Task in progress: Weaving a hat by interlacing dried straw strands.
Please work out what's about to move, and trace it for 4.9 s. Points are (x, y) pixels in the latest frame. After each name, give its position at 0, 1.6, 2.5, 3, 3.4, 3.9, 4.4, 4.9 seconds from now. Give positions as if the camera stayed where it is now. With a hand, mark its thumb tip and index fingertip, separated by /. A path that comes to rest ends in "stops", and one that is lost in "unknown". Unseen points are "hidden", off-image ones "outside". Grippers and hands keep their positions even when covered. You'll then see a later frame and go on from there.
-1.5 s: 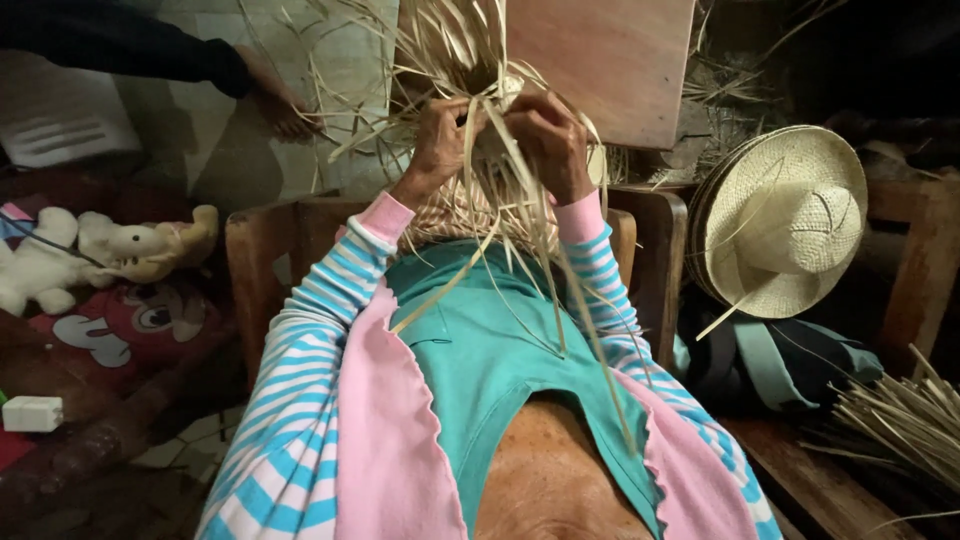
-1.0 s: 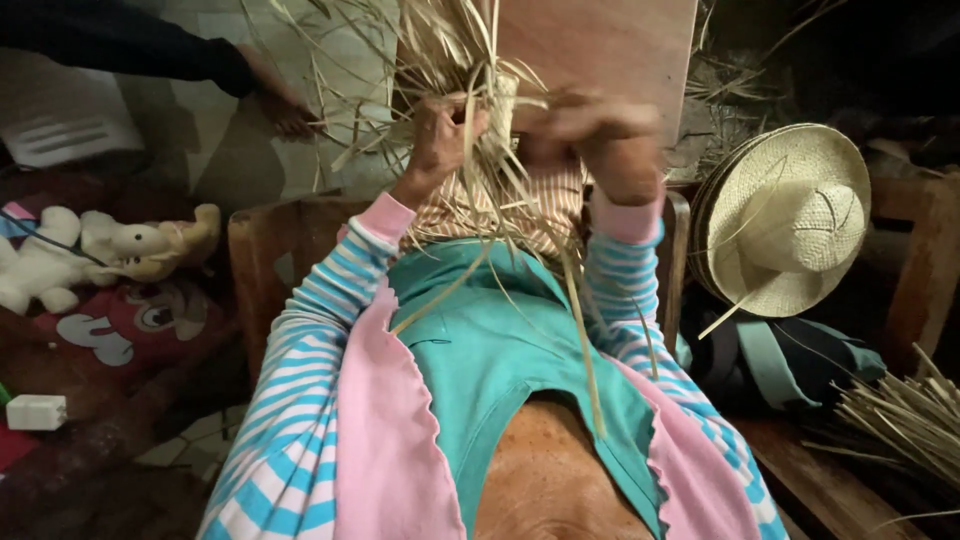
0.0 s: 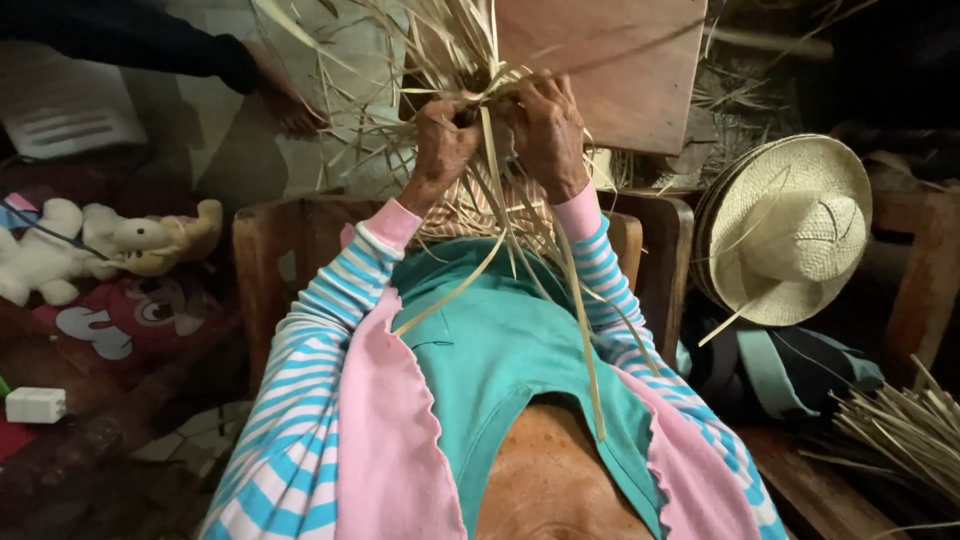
partly woven straw hat with loose strands: (486, 99) (481, 106) (487, 101) (487, 109) (483, 109) (482, 113) (484, 132) (478, 123)
left hand: (472, 112)/(475, 101) (469, 119)/(474, 129) (485, 116)/(480, 91) (489, 112)/(482, 98) (461, 140)/(444, 102) (467, 138)/(460, 146) (470, 142)/(459, 162) (481, 139)/(469, 153)
right hand: (500, 103)/(501, 96) (483, 142)/(496, 120) (490, 155)/(489, 162) (500, 147)/(501, 133) (503, 143)/(502, 137) (505, 145)/(500, 144) (495, 152)/(503, 135) (485, 134)/(468, 117)

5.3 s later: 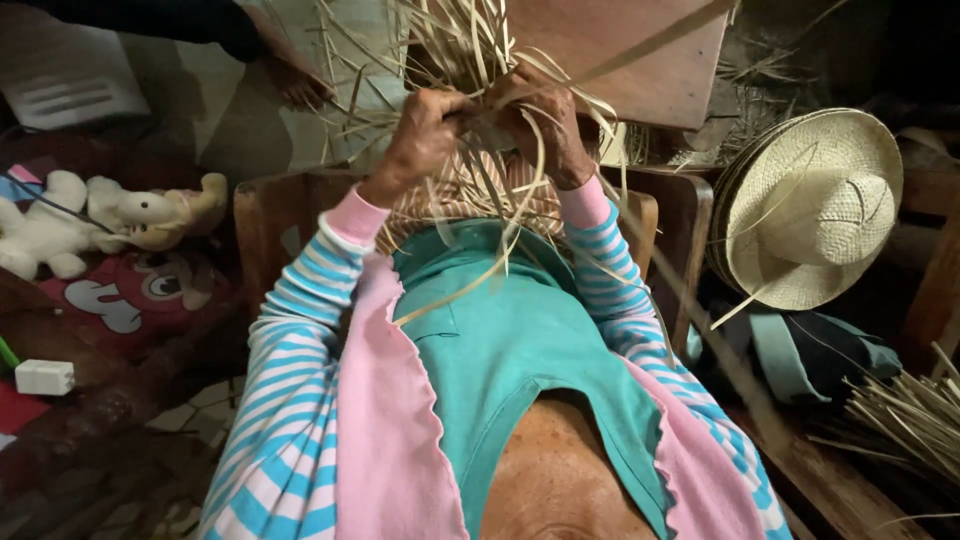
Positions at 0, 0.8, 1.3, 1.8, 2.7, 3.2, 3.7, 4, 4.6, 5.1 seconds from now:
partly woven straw hat with loose strands: (486, 90) (485, 111) (485, 116) (493, 121) (493, 114) (489, 125) (495, 111) (493, 112) (554, 52) (555, 68)
left hand: (482, 123)/(493, 117) (485, 122)/(472, 143) (484, 121)/(491, 128) (488, 127)/(497, 125) (484, 128)/(488, 127) (492, 132)/(491, 139) (488, 125)/(483, 138) (501, 122)/(472, 142) (546, 49)/(520, 71) (546, 74)/(537, 82)
right hand: (488, 104)/(491, 109) (476, 114)/(472, 108) (484, 134)/(485, 128) (498, 107)/(500, 106) (500, 124)/(505, 115) (498, 153)/(500, 148) (506, 110)/(510, 114) (502, 140)/(507, 136) (575, 76)/(571, 71) (555, 114)/(557, 119)

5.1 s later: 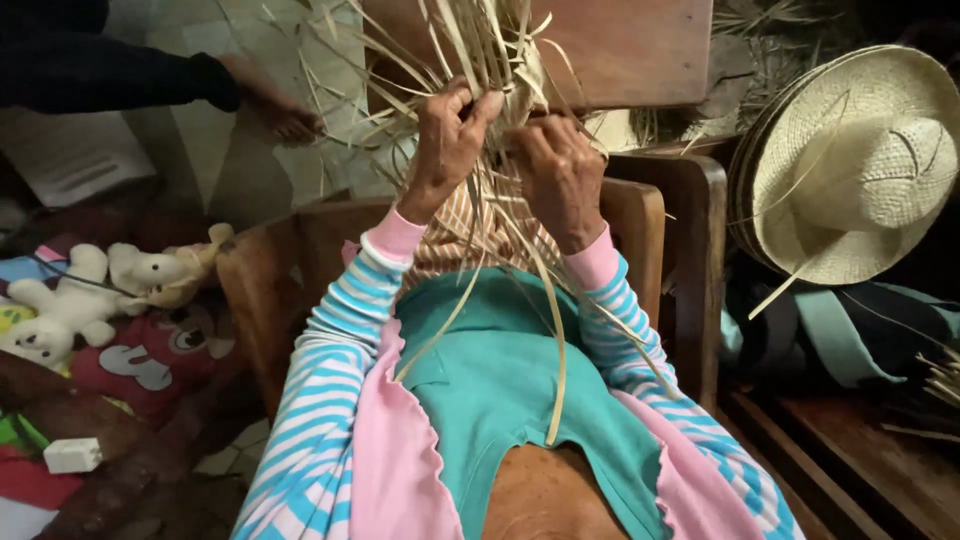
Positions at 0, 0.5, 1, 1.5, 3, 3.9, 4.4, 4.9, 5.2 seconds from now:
partly woven straw hat with loose strands: (507, 87) (505, 78) (498, 76) (504, 75) (506, 99) (497, 98) (490, 99) (488, 97) (479, 90)
left hand: (499, 96)/(491, 105) (512, 86)/(507, 76) (509, 94)/(504, 93) (480, 100)/(489, 104) (488, 112)/(466, 138) (474, 123)/(486, 131) (479, 115)/(470, 110) (483, 117)/(482, 126) (471, 130)/(486, 125)
right hand: (516, 136)/(519, 143) (534, 84)/(528, 73) (523, 82)/(522, 90) (517, 111)/(526, 101) (567, 116)/(568, 109) (496, 110)/(502, 119) (497, 113)/(494, 119) (484, 140)/(481, 146) (484, 109)/(484, 114)

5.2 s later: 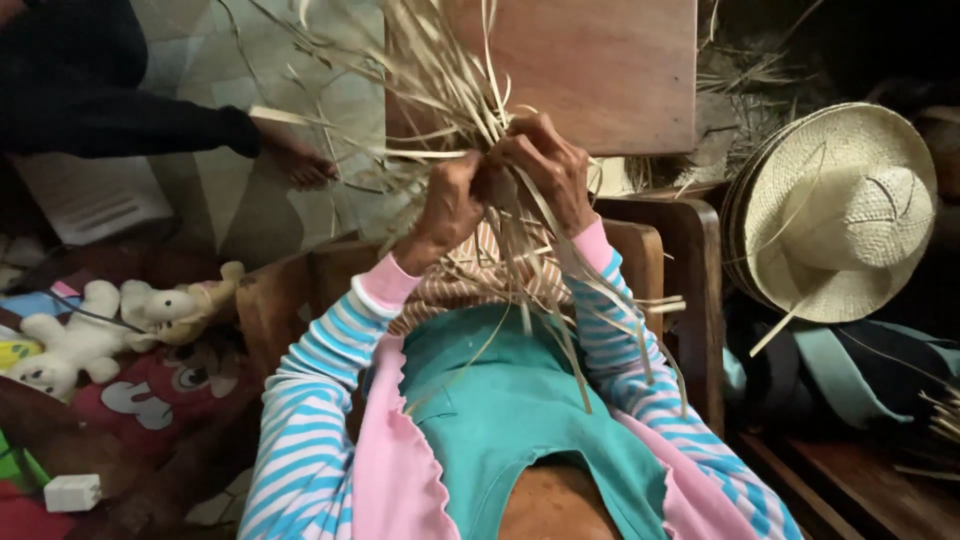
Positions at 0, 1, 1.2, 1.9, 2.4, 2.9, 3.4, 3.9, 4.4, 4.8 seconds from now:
partly woven straw hat with loose strands: (492, 141) (493, 153) (495, 153) (494, 152) (486, 149) (500, 164) (497, 161) (499, 164) (489, 164) (485, 164)
left hand: (483, 175)/(497, 171) (491, 184)/(490, 186) (494, 176)/(499, 180) (489, 189)/(495, 182) (493, 176)/(495, 183) (501, 180)/(493, 172) (503, 190)/(504, 182) (498, 154)/(485, 178) (475, 188)/(468, 200) (463, 197)/(459, 205)
right hand: (498, 157)/(498, 162) (502, 165)/(506, 171) (503, 168)/(511, 164) (517, 160)/(516, 163) (516, 192)/(519, 208) (541, 198)/(525, 181) (506, 200)/(509, 186) (506, 221)/(514, 199) (515, 191)/(511, 171) (477, 182)/(479, 173)

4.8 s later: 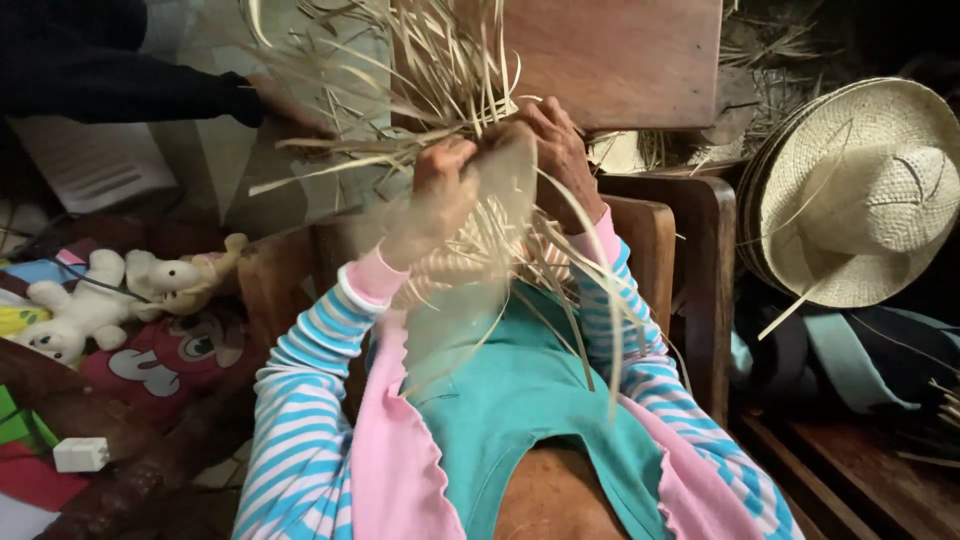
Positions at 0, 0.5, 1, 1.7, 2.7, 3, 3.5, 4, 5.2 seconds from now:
partly woven straw hat with loose strands: (492, 129) (491, 138) (490, 140) (496, 150) (497, 147) (498, 149) (501, 143) (504, 137) (588, 68)
left hand: (468, 165)/(464, 173) (475, 171)/(488, 166) (482, 166)/(486, 160) (482, 176)/(494, 172) (492, 161)/(496, 172) (506, 164)/(504, 169) (495, 161)/(484, 174) (509, 169)/(506, 170) (586, 91)/(585, 90)
right hand: (484, 148)/(486, 139) (507, 159)/(502, 161) (497, 156)/(499, 161) (505, 190)/(509, 189) (508, 156)/(508, 162) (507, 166)/(510, 163) (515, 140)/(518, 141) (520, 134)/(525, 138) (589, 148)/(601, 111)

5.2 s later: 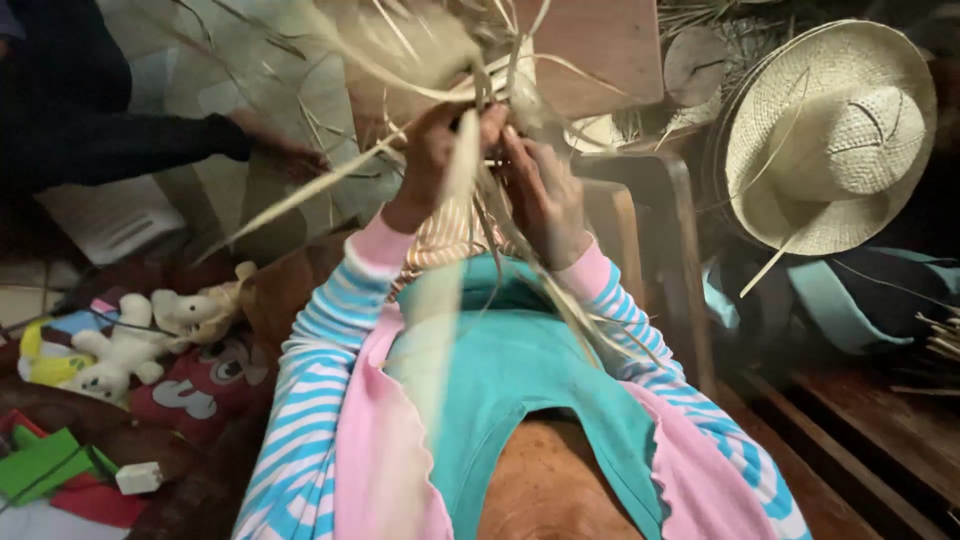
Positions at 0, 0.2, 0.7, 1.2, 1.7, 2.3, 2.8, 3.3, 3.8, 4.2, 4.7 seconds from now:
partly woven straw hat with loose strands: (495, 99) (493, 100) (493, 82) (503, 68) (477, 63) (434, 72) (499, 86) (498, 96) (504, 103) (515, 107) (499, 110)
left hand: (498, 118)/(503, 113) (496, 107)/(496, 116) (489, 102)/(483, 117) (508, 95)/(506, 94) (485, 92)/(477, 97) (454, 93)/(449, 92) (488, 78)/(493, 83) (478, 117)/(466, 121) (483, 127)/(480, 138) (494, 136)/(488, 151) (500, 138)/(489, 152)
right hand: (509, 167)/(507, 139) (515, 167)/(508, 143) (513, 92)/(503, 74) (525, 86)/(536, 73) (508, 68)/(503, 56) (460, 71)/(459, 76) (416, 213)/(409, 191) (505, 152)/(495, 148) (536, 129)/(541, 112) (545, 130)/(545, 114) (496, 127)/(500, 120)

